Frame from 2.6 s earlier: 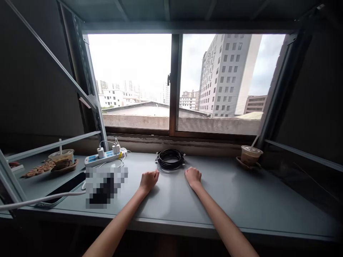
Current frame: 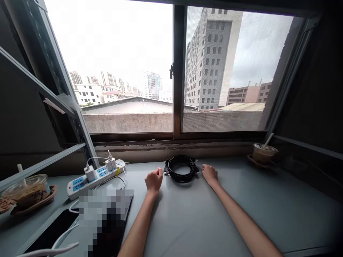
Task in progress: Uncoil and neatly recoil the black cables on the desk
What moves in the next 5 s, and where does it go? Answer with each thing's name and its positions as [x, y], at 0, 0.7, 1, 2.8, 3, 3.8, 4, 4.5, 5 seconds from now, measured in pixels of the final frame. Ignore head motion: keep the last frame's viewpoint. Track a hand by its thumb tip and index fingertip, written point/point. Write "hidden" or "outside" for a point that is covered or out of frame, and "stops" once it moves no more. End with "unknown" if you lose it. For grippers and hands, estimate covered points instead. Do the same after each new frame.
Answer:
black HDMI cable: [181, 166] [181, 166] [181, 166] [172, 166] [157, 168] [143, 172] [143, 166] [149, 147] [167, 139]
pile of coiled black cables: [181, 172] [181, 172] [181, 172] [172, 171] [158, 173] [143, 177] [145, 175] [156, 174] [156, 174]
left hand: [158, 168]/[161, 178] [153, 175]/[152, 184] [158, 179]/[153, 184] [185, 177]/[176, 180] [172, 178]/[164, 180] [154, 174]/[154, 174] [150, 169]/[149, 168] [139, 140]/[139, 140] [185, 118]/[179, 119]

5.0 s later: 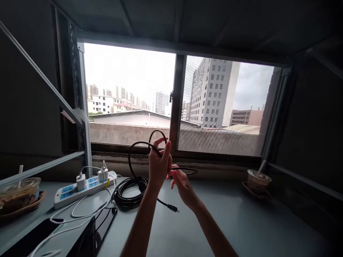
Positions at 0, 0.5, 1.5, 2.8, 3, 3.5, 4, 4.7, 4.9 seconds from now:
black HDMI cable: [155, 157] [157, 157] [172, 158] [189, 173] [186, 169] [188, 160] [178, 151] [191, 154] [190, 155]
left hand: [170, 142]/[167, 141] [136, 139]/[137, 147] [126, 140]/[132, 167] [175, 160]/[173, 147] [164, 149]/[163, 165] [171, 152]/[165, 166] [163, 147]/[155, 164] [184, 156]/[183, 171] [184, 161]/[183, 175]
right hand: [176, 171]/[163, 171] [199, 142]/[191, 147] [211, 154]/[205, 149] [194, 160]/[192, 158] [194, 158]/[193, 151] [198, 151]/[208, 168] [191, 147]/[194, 160] [191, 153]/[191, 171] [188, 154]/[188, 171]

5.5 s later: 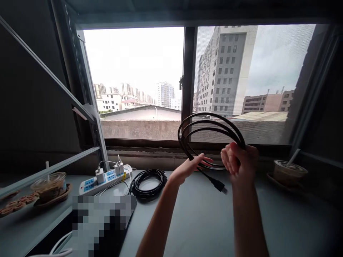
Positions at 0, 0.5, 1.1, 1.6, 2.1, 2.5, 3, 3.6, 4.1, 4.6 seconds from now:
black HDMI cable: [211, 141] [188, 136] [196, 149] [194, 150] [197, 152] [199, 156] [197, 161] [201, 166] [199, 163] [192, 167]
left hand: [204, 153]/[213, 165] [171, 137]/[172, 146] [180, 139]/[181, 148] [181, 138]/[185, 147] [175, 134]/[179, 151] [181, 140]/[180, 153] [182, 141]/[176, 160] [192, 153]/[179, 166] [188, 137]/[186, 158] [188, 139]/[184, 158]
right hand: [228, 143]/[231, 165] [198, 140]/[200, 132] [207, 139]/[213, 125] [208, 137]/[210, 130] [209, 137]/[210, 132] [209, 140]/[208, 134] [202, 144]/[200, 140] [206, 145]/[204, 143] [203, 147]/[200, 144] [189, 152]/[188, 148]

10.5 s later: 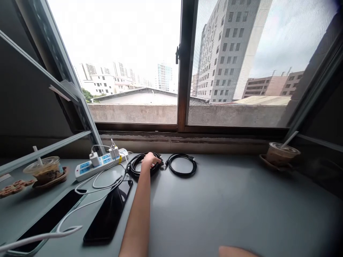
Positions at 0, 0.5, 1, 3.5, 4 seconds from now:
black HDMI cable: [145, 163] [145, 156] [150, 132] [204, 141] [179, 147]
left hand: [163, 162]/[158, 161] [149, 144]/[148, 144] [142, 118]/[139, 123] [141, 112]/[139, 115] [154, 110]/[151, 115]

